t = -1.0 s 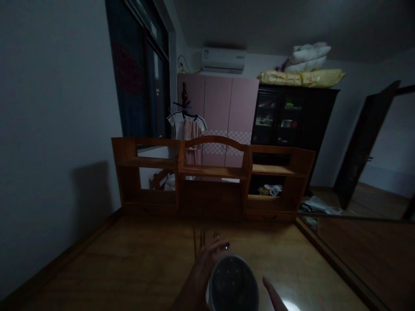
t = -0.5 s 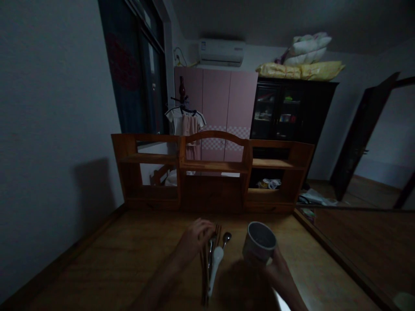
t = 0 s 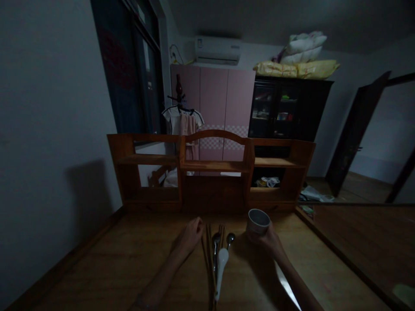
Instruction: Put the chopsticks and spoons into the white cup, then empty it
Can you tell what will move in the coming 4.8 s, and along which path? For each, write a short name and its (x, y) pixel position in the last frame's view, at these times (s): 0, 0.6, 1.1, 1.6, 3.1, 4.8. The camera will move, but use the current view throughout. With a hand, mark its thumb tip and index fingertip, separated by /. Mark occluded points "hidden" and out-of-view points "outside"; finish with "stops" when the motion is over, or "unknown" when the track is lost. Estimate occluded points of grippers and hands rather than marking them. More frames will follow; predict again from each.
white ceramic spoon: (222, 266) (222, 266) (222, 266) (222, 266) (222, 266) (217, 257)
bunch of wooden chopsticks: (204, 255) (193, 253) (199, 226) (198, 224) (251, 243) (264, 244)
left hand: (200, 226)/(202, 226) (202, 232)/(202, 223) (200, 219)/(197, 218) (201, 218)/(202, 219) (247, 244)/(247, 235) (215, 266)/(214, 261)
right hand: (252, 233)/(260, 220) (266, 224)/(283, 212) (210, 241)/(213, 242) (210, 241)/(211, 239) (248, 250)/(244, 250) (260, 249)/(258, 241)

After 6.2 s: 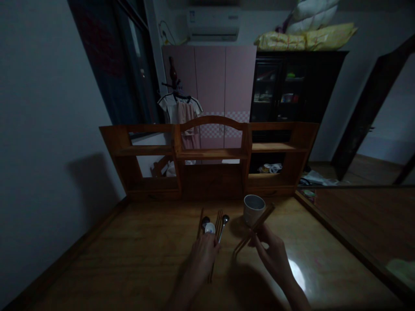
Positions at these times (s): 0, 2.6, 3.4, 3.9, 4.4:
bunch of wooden chopsticks: (254, 230) (250, 234) (247, 237) stops
left hand: (216, 244)/(216, 247) (205, 242)/(207, 230) (236, 241)/(240, 238) (243, 256)/(249, 252) (244, 256)/(248, 256)
right hand: (254, 233)/(253, 229) (249, 237)/(250, 238) (249, 240)/(248, 244) (247, 243)/(246, 246) (246, 243)/(246, 248)

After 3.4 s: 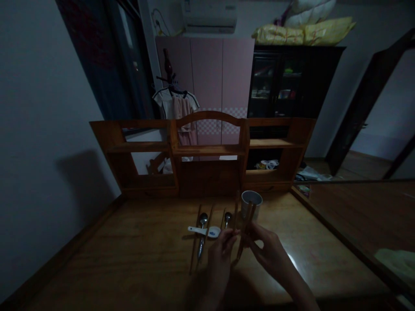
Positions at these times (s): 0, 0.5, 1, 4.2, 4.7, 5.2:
bunch of wooden chopsticks: (245, 232) (244, 233) (243, 232) (244, 222) (245, 231) (249, 237)
left hand: (234, 236)/(238, 234) (241, 251)/(246, 247) (242, 251)/(246, 251) unknown
right hand: (247, 236)/(246, 239) (245, 239)/(244, 242) (244, 238)/(244, 244) (243, 197)/(250, 204) (247, 214)/(249, 215) (250, 235)/(250, 236)

